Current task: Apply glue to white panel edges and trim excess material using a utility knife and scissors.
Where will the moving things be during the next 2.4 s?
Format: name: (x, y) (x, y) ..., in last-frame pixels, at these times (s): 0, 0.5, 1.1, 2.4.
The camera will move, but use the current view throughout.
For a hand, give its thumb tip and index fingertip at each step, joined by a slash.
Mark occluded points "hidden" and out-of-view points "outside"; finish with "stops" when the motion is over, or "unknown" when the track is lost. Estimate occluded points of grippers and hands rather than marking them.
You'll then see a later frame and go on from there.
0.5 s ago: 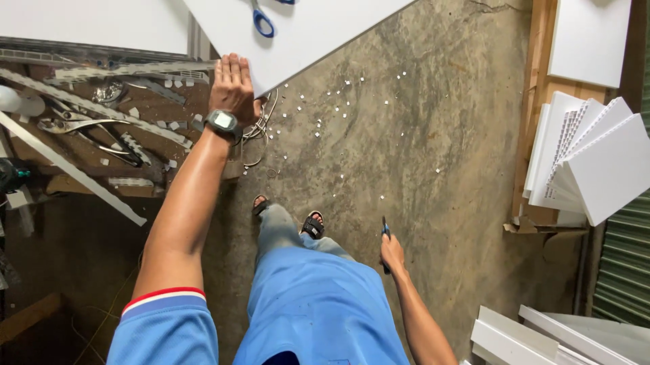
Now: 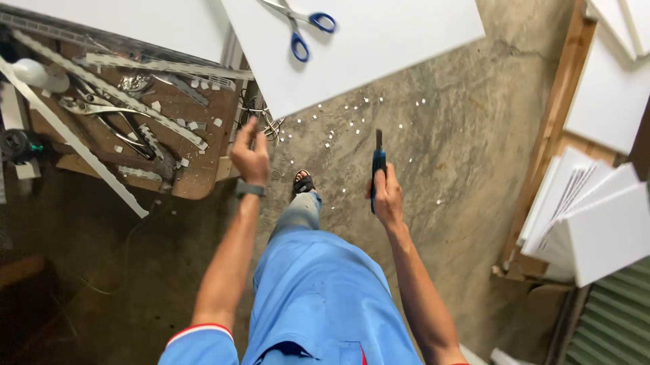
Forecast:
blue and black utility knife: (378, 168) (343, 123) (329, 135) (196, 164)
left hand: (262, 134)/(255, 119) (279, 138)/(269, 124) (325, 138)/(328, 133) (208, 166)/(185, 164)
right hand: (381, 171)/(374, 168) (346, 131)/(341, 122) (347, 154)/(342, 105) (252, 191)/(250, 159)

